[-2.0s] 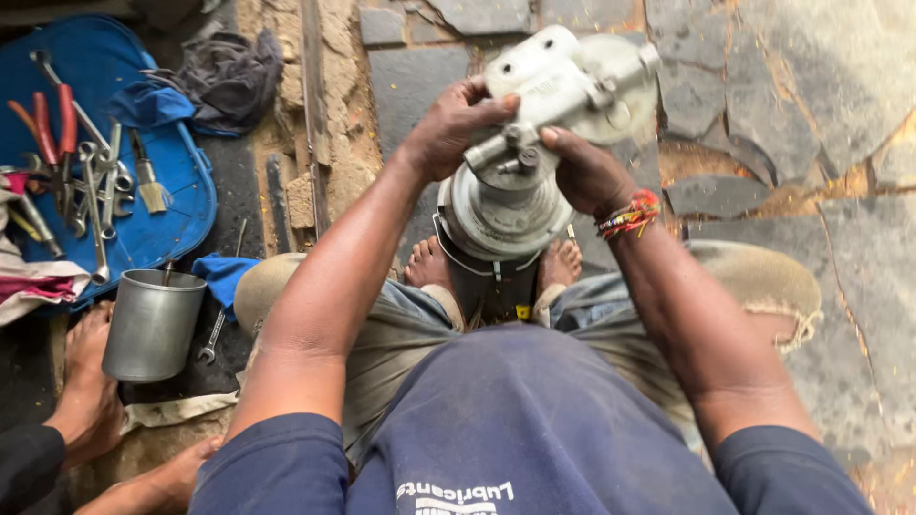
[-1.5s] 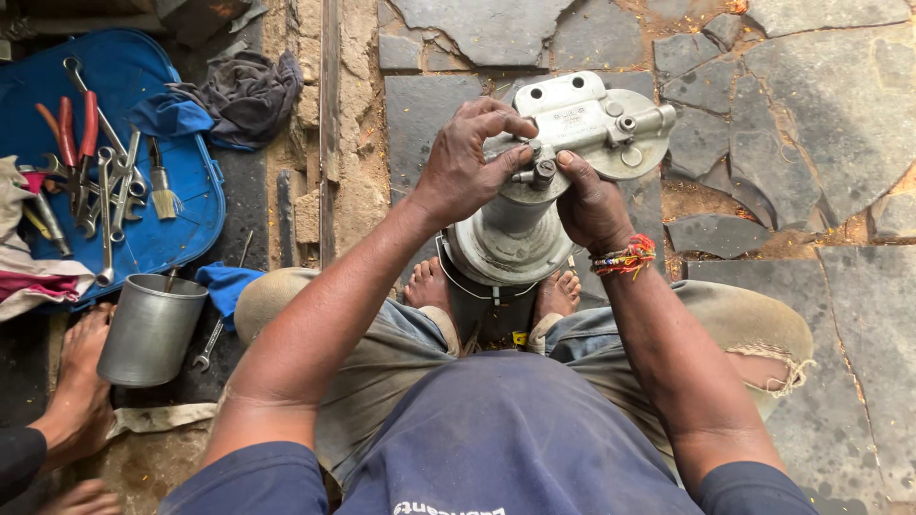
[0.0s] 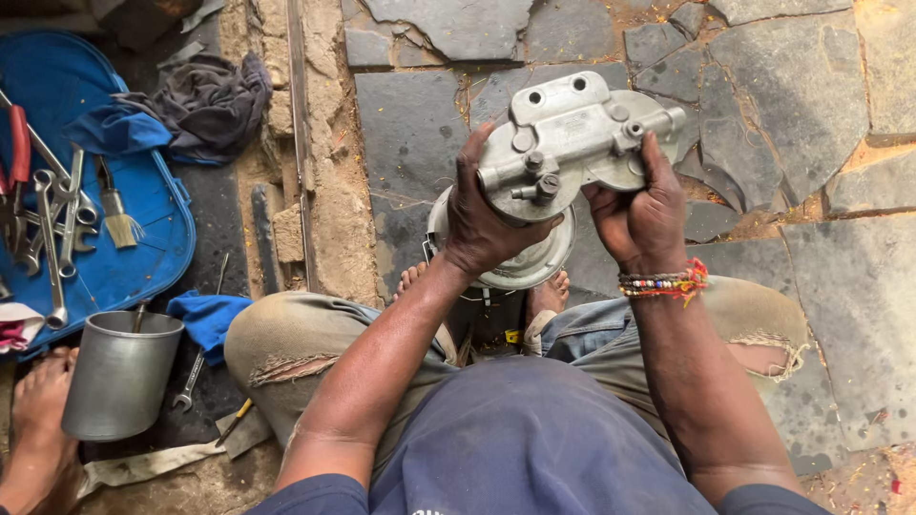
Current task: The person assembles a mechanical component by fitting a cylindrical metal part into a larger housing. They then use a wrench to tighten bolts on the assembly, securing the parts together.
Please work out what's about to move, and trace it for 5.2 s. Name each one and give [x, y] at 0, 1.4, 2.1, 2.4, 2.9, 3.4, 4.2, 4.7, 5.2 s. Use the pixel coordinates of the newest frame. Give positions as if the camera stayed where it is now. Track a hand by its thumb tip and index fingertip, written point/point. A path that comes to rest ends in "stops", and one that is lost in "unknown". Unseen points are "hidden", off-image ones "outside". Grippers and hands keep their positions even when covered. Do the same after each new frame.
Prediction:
silver metal filter housing assembly: [575, 146] [564, 160] [566, 157] [571, 168] [568, 164] [566, 164] [572, 180] [568, 180] [579, 187]
steel hex-head bolt: [534, 160] [528, 162] [526, 156] [536, 167] [534, 164] [533, 169] hidden hidden [562, 203]
left hand: [558, 224]/[485, 127] [551, 227]/[509, 140] [548, 221]/[503, 136] [548, 233]/[520, 144] [546, 232]/[517, 141] [551, 238]/[514, 144] [585, 238]/[539, 165] [576, 240]/[535, 167] [560, 273]/[526, 196]
right hand: [656, 134]/[623, 115] [539, 169]/[524, 148] [527, 171]/[540, 157] [542, 182]/[543, 152] [544, 180]/[551, 166] [540, 185]/[552, 165] [610, 192]/[639, 186] [598, 175]/[619, 182] [591, 189]/[560, 174]

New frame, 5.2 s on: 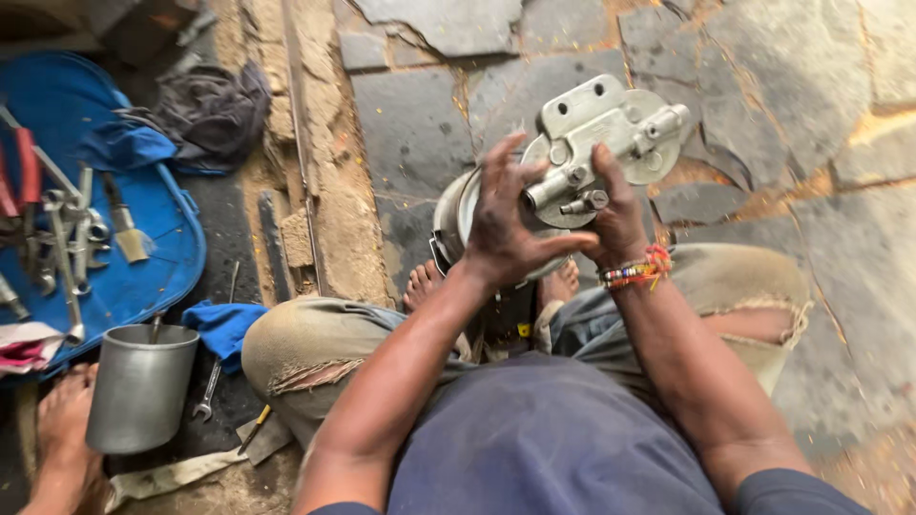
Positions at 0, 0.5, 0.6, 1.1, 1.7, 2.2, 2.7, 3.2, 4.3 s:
silver metal filter housing assembly: [593, 154] [568, 139] [565, 138] [556, 146] [562, 145] [569, 144] [572, 140] [566, 138] [579, 137]
steel hex-head bolt: [577, 175] [560, 178] [557, 179] [538, 183] [558, 176] [566, 174] [568, 171] [566, 167] [554, 164]
left hand: [586, 243]/[540, 169] [548, 178]/[546, 160] [544, 182]/[543, 165] [533, 192]/[511, 182] [546, 190]/[555, 172] [561, 194]/[565, 151] [567, 181]/[568, 163] [566, 175]/[555, 161] [562, 171]/[542, 160]
right hand: [605, 155]/[570, 145] [568, 141]/[536, 149] [573, 137]/[530, 153] [567, 146]/[533, 149] [578, 140]/[530, 150] [599, 139]/[544, 142] [599, 135]/[545, 139] [593, 137]/[541, 143] [596, 141]/[577, 136]

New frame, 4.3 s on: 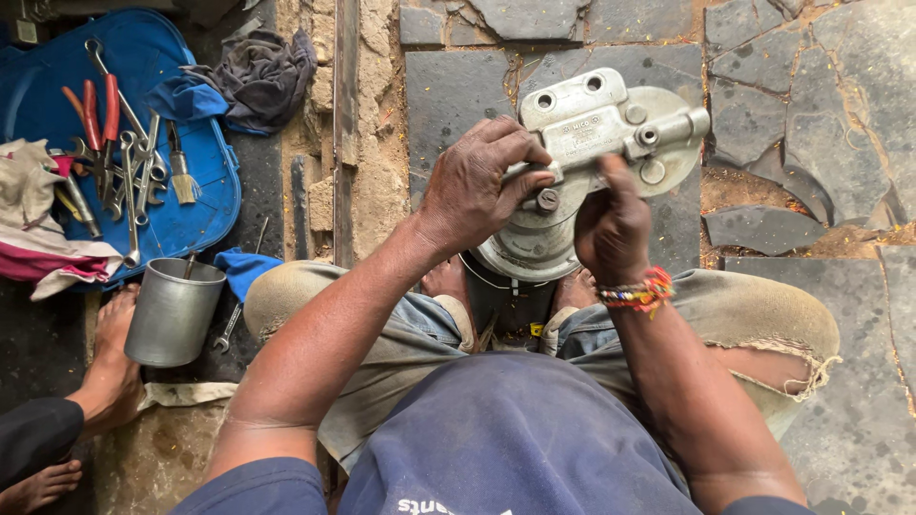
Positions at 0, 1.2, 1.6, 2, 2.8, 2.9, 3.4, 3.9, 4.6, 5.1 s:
silver metal filter housing assembly: [590, 146] [598, 160] stops
left hand: [553, 180]/[536, 163] [551, 184]/[550, 170] [541, 191]/[537, 166] [534, 186]/[544, 160] [520, 153]/[512, 154] [521, 153]/[517, 140] [543, 192]/[544, 172] [543, 182]/[563, 137] [541, 192]/[559, 162] [546, 197]/[555, 163]
right hand: [616, 152]/[600, 143] [647, 182]/[614, 170] [621, 195]/[610, 176] [619, 190]/[617, 176] [596, 203]/[594, 169] [595, 200]/[592, 174] [591, 195]/[590, 179] [592, 193]/[589, 178] [594, 195]/[594, 174] [597, 195]/[595, 173]

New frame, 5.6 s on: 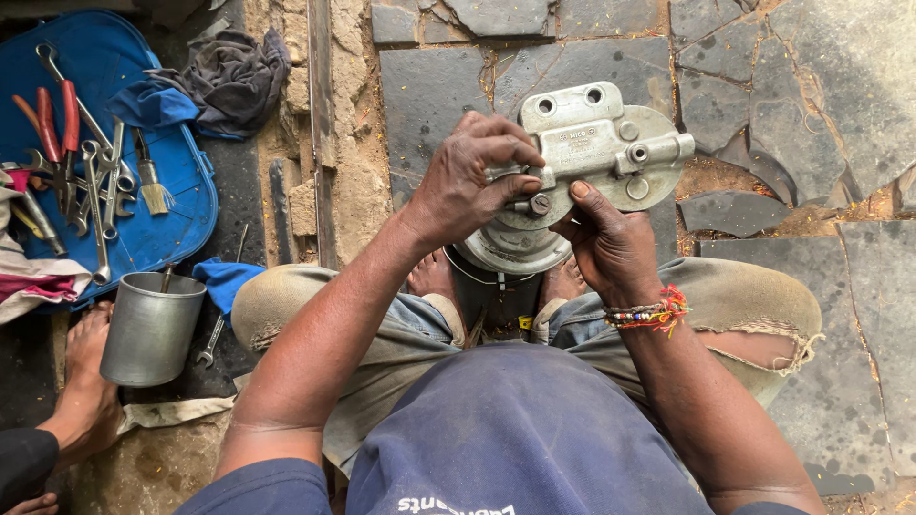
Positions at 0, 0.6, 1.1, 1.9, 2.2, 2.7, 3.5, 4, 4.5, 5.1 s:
silver metal filter housing assembly: [582, 157] [590, 154] [590, 154] [588, 153] [589, 151] [587, 150] [589, 161] [588, 180] [593, 166] [591, 168]
steel hex-head bolt: [540, 176] [548, 180] [542, 175] [549, 183] [545, 180] [549, 180] [549, 165] [558, 174] [590, 165] [609, 162]
left hand: [542, 187]/[540, 168] [542, 195]/[563, 154] [539, 189]/[536, 157] [542, 192]/[554, 178] [531, 202]/[547, 172] [545, 195]/[550, 174] [568, 225]/[502, 151] [567, 233]/[515, 160] [581, 232]/[533, 149] [578, 234]/[531, 152]
right hand: [581, 189]/[579, 169] [599, 182]/[584, 162] [593, 188]/[588, 173] [596, 182]/[583, 164] [599, 184]/[589, 169] [594, 176]/[583, 163] [595, 208]/[581, 220] [591, 197]/[560, 156] [589, 177]/[621, 161] [639, 181]/[603, 162]

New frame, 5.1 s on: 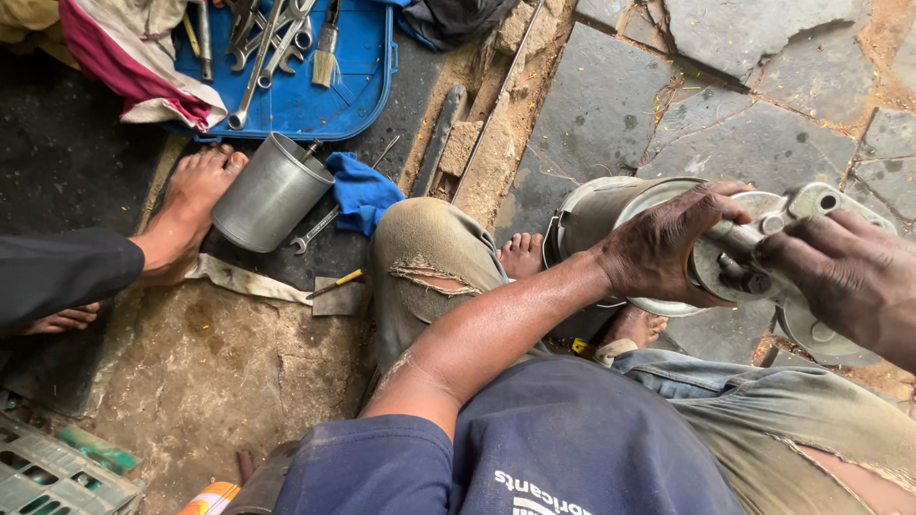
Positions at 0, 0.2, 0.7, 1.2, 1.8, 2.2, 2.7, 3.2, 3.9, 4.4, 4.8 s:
silver metal filter housing assembly: [794, 257] [793, 254] [777, 256] [770, 251] [732, 266] [728, 226] [803, 271] [784, 256] stops
small steel open-ended wrench: [318, 229] [318, 229] [318, 229] [318, 229] [318, 229] [433, 235] [612, 245] [847, 257] [794, 273] [794, 306] [797, 268]
steel hex-head bolt: [759, 249] [757, 245] [738, 238] [736, 229] hidden hidden hidden [748, 248] [740, 243] [734, 243] [742, 241]
left hand: [726, 304]/[747, 214] [725, 305]/[744, 211] [715, 295]/[718, 209] [716, 291]/[715, 204] [411, 228]/[406, 195] [275, 215]/[278, 200] [309, 183]/[299, 157] [719, 299]/[722, 210] [716, 294]/[719, 211] stops
right hand: [784, 281]/[760, 248] [764, 264]/[783, 247] [764, 276]/[745, 235] [741, 245]/[749, 230] [383, 277]/[373, 269] [372, 289]/[369, 279] [340, 318]/[336, 314] [897, 243]/[820, 254] [775, 255]/[778, 251] [796, 287]/[785, 289] [775, 248]/[784, 258]

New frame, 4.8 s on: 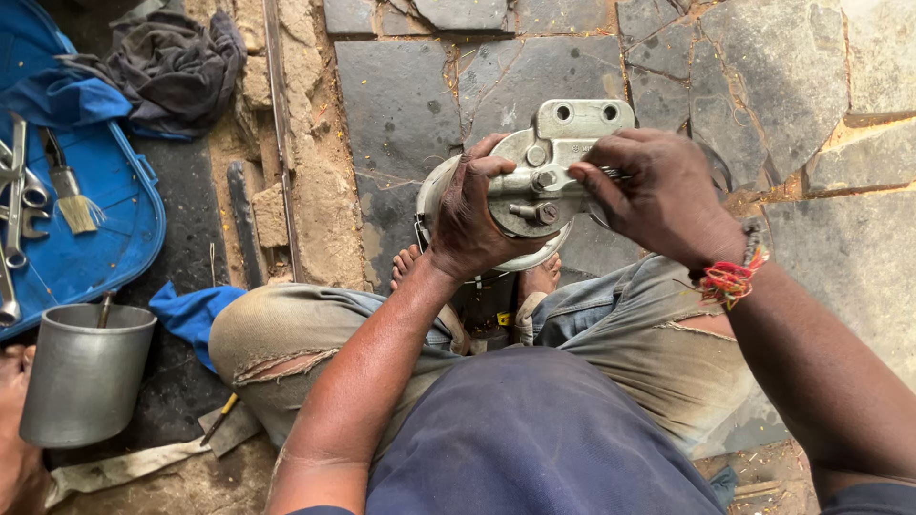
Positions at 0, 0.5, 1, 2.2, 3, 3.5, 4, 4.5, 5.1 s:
small steel open-ended wrench: [607, 175] [604, 212] [601, 182] [579, 222] [578, 223] [594, 172] [595, 176] [583, 216] [574, 216]
right hand: [571, 174]/[587, 176] [592, 200]/[592, 203] [571, 186]/[585, 179] [587, 242]/[583, 223] [583, 220]/[580, 219] [586, 165]/[594, 171] [582, 176]/[585, 179] [581, 225]/[576, 223] [572, 222]/[575, 215]

